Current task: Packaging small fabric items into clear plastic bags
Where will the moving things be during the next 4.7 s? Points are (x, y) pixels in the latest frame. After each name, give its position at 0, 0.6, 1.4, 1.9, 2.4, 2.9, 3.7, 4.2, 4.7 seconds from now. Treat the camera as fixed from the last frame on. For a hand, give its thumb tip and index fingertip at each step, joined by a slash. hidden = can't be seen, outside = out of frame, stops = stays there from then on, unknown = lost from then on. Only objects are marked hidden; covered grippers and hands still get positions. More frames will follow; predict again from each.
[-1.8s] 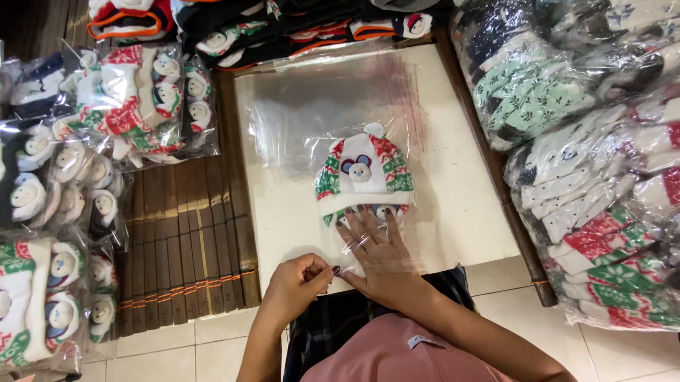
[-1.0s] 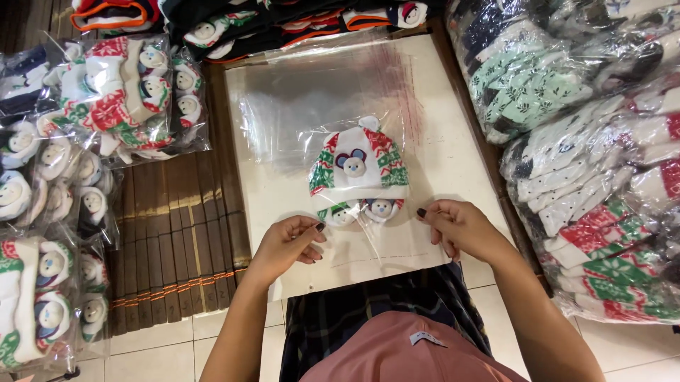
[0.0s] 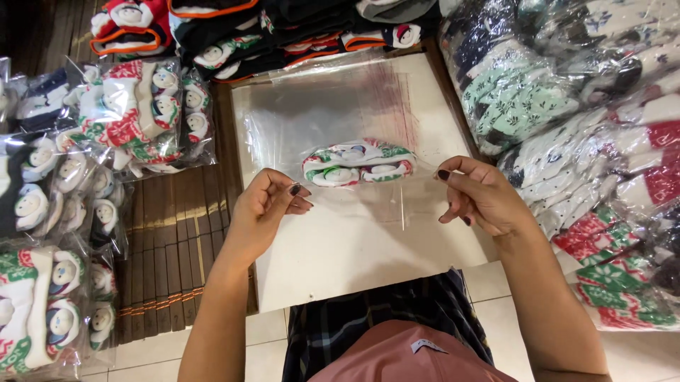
bagged white-brimmed hat and booties set: (358, 166) (360, 186) (357, 200) (352, 197) (313, 196) (107, 98) (69, 95) stops
clear plastic bag: hidden hidden hidden hidden hidden hidden (325, 118) (329, 124) (351, 165)
left hand: (291, 189)/(295, 187) (309, 240)/(311, 237) (315, 243)/(310, 215) (308, 230)/(300, 199) (280, 235)/(276, 210) (102, 163)/(108, 150) (75, 132)/(11, 150) (316, 142)/(302, 99) (355, 199)/(368, 168)
right hand: (449, 176)/(442, 170) (440, 206)/(439, 204) (410, 203)/(406, 188) (408, 228)/(409, 200) (392, 228)/(398, 193) (401, 227)/(398, 204) (401, 228)/(394, 214) (378, 172)/(375, 152) (385, 184)/(377, 161)

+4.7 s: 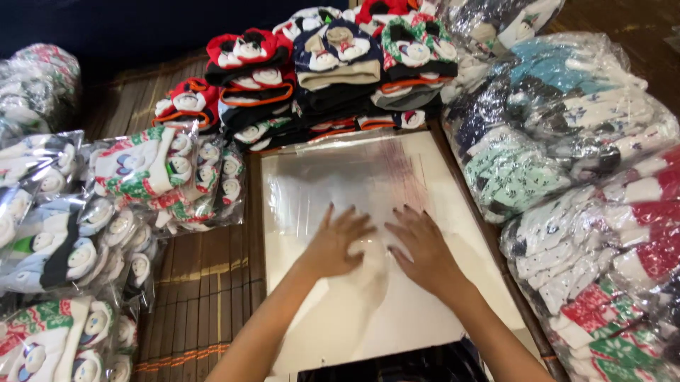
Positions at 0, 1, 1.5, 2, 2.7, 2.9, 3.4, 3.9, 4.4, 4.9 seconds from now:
red and green baby hat with black brim: (418, 50) (418, 50) (402, 62) (421, 50) (461, 110) (383, 177) (354, 212) (356, 211) (362, 208) (343, 203)
red and green bootie with animal face: (439, 45) (439, 45) hidden hidden hidden hidden (373, 207) (369, 198) (418, 186) (343, 234)
red and green bootie with animal face: (410, 49) (410, 49) hidden hidden hidden hidden (348, 230) (343, 220) (345, 223) (318, 217)
clear plastic bag: (359, 226) (359, 234) (345, 214) stops
left hand: (362, 257)/(375, 229) (360, 248)/(353, 220) (361, 253)/(354, 224) (362, 253)/(354, 225) (355, 246)/(340, 219) (343, 222)/(343, 205) (366, 255)/(353, 215) (353, 240)/(351, 217) (360, 245)/(357, 219) (334, 222)/(329, 208)
right hand: (390, 244)/(383, 223) (381, 267)/(383, 245) (399, 102)/(398, 55) (438, 61)/(438, 49) (508, 113)/(487, 113) (410, 190)/(389, 204) (382, 239)/(383, 232) (390, 214)/(389, 205) (440, 199)/(437, 202) (365, 259)/(358, 250)

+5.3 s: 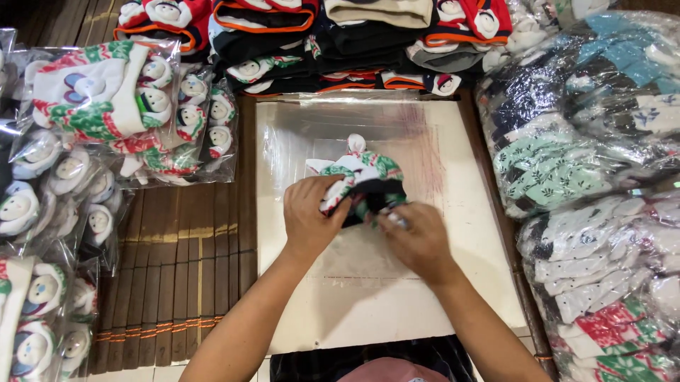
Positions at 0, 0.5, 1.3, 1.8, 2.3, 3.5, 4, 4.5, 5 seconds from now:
red and green baby hat with black brim: (362, 178) (363, 179) (368, 176) (369, 175) (371, 176) (375, 174) (376, 175) (375, 180) (370, 173)
red and green bootie with animal face: (379, 204) (384, 206) (391, 217) (392, 208) (394, 208) hidden (404, 205) stops
red and green bootie with animal face: (335, 192) (346, 193) (350, 193) (350, 192) (352, 192) (353, 183) (418, 149) (446, 163) (392, 178)
left hand: (350, 198)/(342, 180) (363, 207)/(357, 182) (367, 213)/(363, 187) (363, 211)/(364, 184) (363, 215)/(362, 179) (355, 218)/(351, 169) (354, 212)/(352, 192) (353, 209)/(346, 205) (353, 204)/(345, 205)
right hand: (386, 225)/(379, 216) (394, 213)/(394, 205) (383, 222)/(393, 216) (403, 210)/(412, 197) (407, 206)/(418, 198) (354, 212)/(353, 196) (448, 159)/(445, 162) (439, 173)/(458, 166) (390, 200)/(404, 190)

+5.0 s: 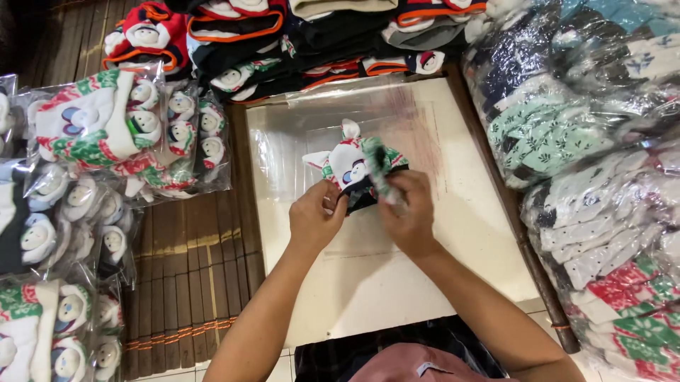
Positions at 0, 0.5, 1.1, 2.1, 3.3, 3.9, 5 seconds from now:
red and green bootie with animal face: (379, 170) (361, 198) (358, 196) (354, 215) (350, 225) (351, 222) (354, 221)
left hand: (346, 199)/(338, 201) (343, 195)/(337, 201) (343, 195)/(337, 199) (349, 201)/(337, 203) (342, 201)/(350, 178) (348, 204)/(355, 175) (342, 199)/(349, 175)
right hand: (381, 192)/(392, 180) (356, 213)/(361, 214) (356, 219)/(353, 203) (358, 224)/(348, 205) (360, 232)/(359, 217) (356, 234)/(355, 213) (346, 231)/(358, 209)

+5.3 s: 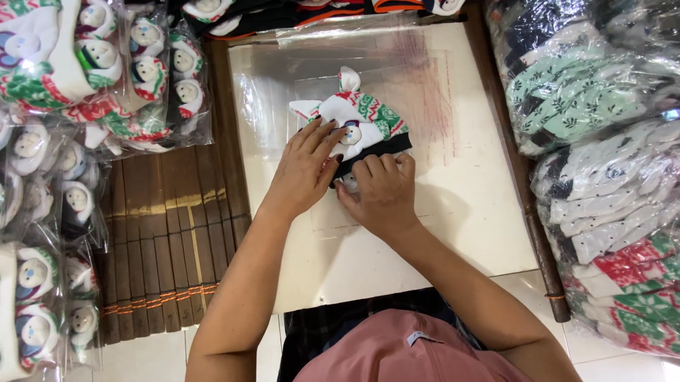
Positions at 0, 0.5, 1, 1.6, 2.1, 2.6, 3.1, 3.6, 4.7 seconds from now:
red and green bootie with animal face: hidden (391, 161) (388, 162) (390, 158) (391, 154) (395, 147) (391, 152) (387, 155) (396, 148)
red and green bootie with animal face: (347, 183) (360, 175) stops
left hand: (338, 160)/(346, 130) (360, 164)/(352, 156) (357, 160)/(354, 153) (356, 160)/(355, 153) (357, 158)/(355, 150) (359, 155)/(356, 150) (358, 163)/(356, 152) (357, 164)/(354, 151) (342, 170)/(357, 125)
right hand: (337, 182)/(358, 177) (392, 173)/(404, 152) (378, 170)/(399, 154) (376, 157)/(390, 147) (387, 169)/(404, 144) (365, 170)/(363, 166) (391, 165)/(406, 142) (385, 169)/(395, 160) (400, 159)/(406, 142)

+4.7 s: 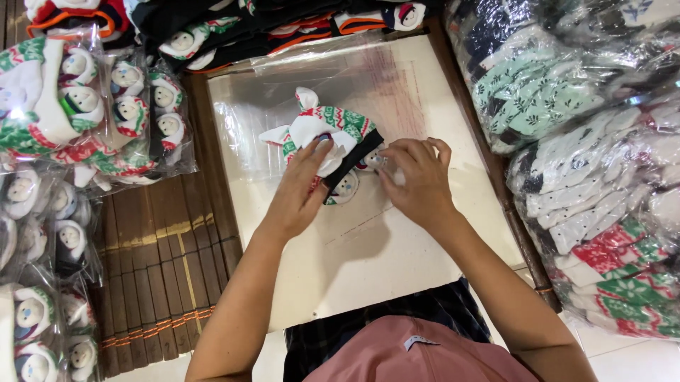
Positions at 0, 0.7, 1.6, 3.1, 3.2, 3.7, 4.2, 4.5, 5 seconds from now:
red and green baby hat with black brim: (330, 142) (327, 150) (351, 135) (387, 116) (389, 118) (386, 203) (390, 235) (389, 237) (369, 215)
clear plastic bag: (335, 167) (335, 167) (335, 167) (335, 167) (332, 147) (334, 143) (331, 145) (331, 146) (334, 140)
left hand: (323, 186)/(332, 143) (307, 185)/(313, 144) (355, 167)/(351, 130) (351, 205)/(350, 202) (344, 204)/(345, 198) (335, 181)/(302, 154) (295, 185)/(297, 173) (322, 182)/(283, 157) (298, 195)/(303, 161)
right hand: (377, 170)/(381, 154) (373, 143)/(387, 126) (365, 172)/(362, 137) (406, 140)/(405, 132) (406, 141)/(406, 130) (443, 214)/(429, 192) (441, 239)/(422, 220) (441, 244)/(421, 222) (418, 225)/(402, 201)

